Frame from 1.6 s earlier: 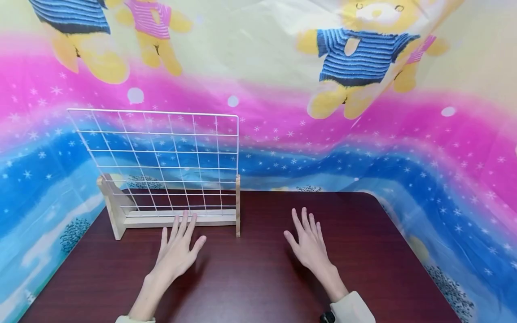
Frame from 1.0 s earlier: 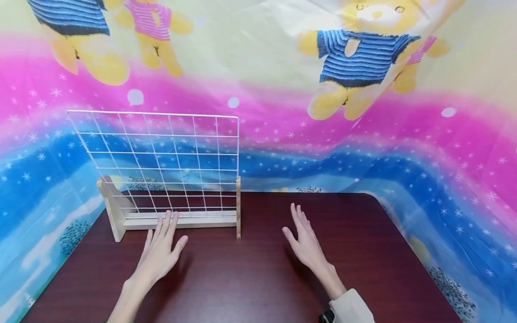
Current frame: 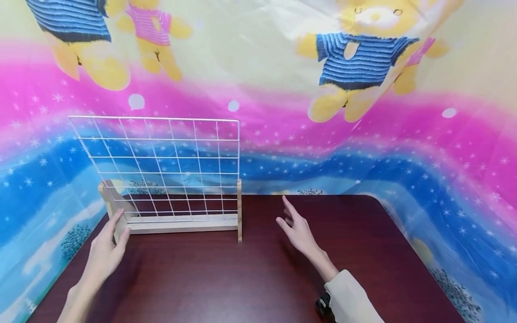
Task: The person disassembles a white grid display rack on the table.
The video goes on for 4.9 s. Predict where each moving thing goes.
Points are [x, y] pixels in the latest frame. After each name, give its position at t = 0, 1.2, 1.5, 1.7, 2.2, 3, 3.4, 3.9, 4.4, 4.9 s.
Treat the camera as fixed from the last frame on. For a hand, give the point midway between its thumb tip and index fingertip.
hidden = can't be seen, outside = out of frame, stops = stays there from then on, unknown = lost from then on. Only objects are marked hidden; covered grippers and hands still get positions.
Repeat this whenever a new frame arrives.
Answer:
white wire grid panel: [169, 173] [169, 173] [169, 172] [169, 173] [169, 173] [168, 168] [169, 168] [168, 165] [167, 162] [167, 160]
left hand: [126, 218] [100, 173] [102, 164] [103, 163] [102, 165] [98, 161] [103, 161] [100, 158] [98, 155] [99, 153]
right hand: [282, 207] [250, 172] [241, 167] [238, 166] [235, 167] [235, 161] [235, 160] [234, 156] [234, 153] [235, 151]

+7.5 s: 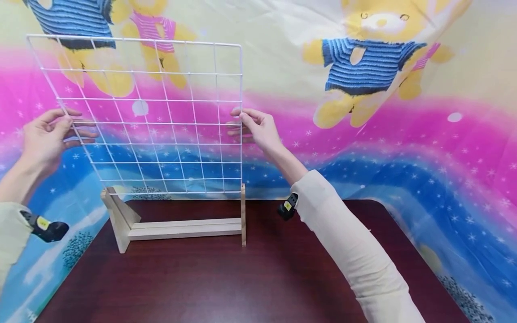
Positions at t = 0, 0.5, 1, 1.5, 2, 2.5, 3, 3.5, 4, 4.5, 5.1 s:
white wire grid panel: [158, 124] [155, 114] [156, 111] [162, 112] [174, 114] [185, 121] [193, 130] [203, 134] [210, 137] [217, 141] [223, 148]
left hand: [78, 113] [73, 104] [75, 101] [80, 100] [92, 101] [102, 107] [114, 116] [127, 122] [134, 124] [143, 129] [153, 136]
right hand: [237, 113] [237, 105] [238, 101] [245, 102] [255, 104] [263, 112] [269, 121] [277, 128] [283, 131] [289, 134] [295, 139]

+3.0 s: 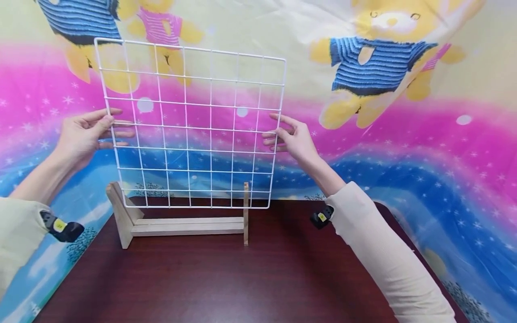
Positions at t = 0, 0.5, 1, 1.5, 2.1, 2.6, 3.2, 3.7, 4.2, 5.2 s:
white wire grid panel: [198, 128] [207, 133] [215, 136] [221, 140] [227, 148] [234, 151] [243, 155] [250, 160] [256, 166] [268, 179]
left hand: [119, 114] [131, 120] [139, 122] [147, 127] [157, 135] [166, 142] [175, 143] [184, 148] [190, 152] [204, 168]
right hand: [274, 121] [282, 128] [288, 131] [294, 134] [300, 139] [305, 142] [313, 149] [320, 154] [326, 159] [338, 168]

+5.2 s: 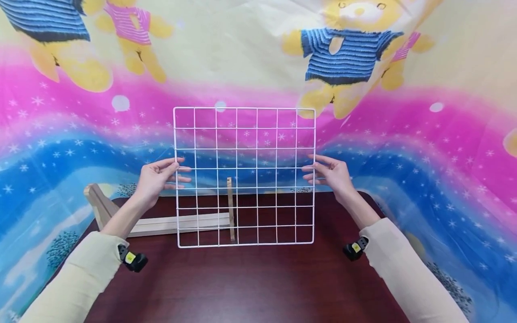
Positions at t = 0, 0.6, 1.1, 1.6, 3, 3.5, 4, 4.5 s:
white wire grid panel: [246, 170] [255, 178] [261, 183] [267, 187] [284, 196] [288, 197] [296, 196] [301, 201]
left hand: [183, 160] [193, 168] [199, 172] [206, 176] [225, 185] [229, 186] [238, 185] [244, 188]
right hand: [315, 158] [320, 167] [325, 172] [330, 177] [344, 184] [347, 186] [353, 185] [359, 185]

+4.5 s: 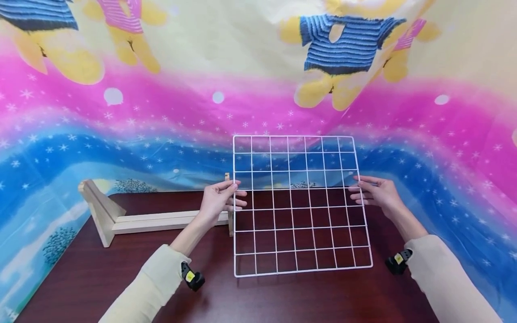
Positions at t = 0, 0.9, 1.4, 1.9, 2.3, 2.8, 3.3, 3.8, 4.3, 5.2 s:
white wire grid panel: [300, 196] [309, 208] [311, 213] [309, 219] [307, 226] [301, 233] stops
left hand: [242, 183] [252, 194] [256, 203] [257, 211] [252, 222] stops
right hand: [359, 179] [367, 190] [366, 198] [367, 206] [362, 216] [356, 221] stops

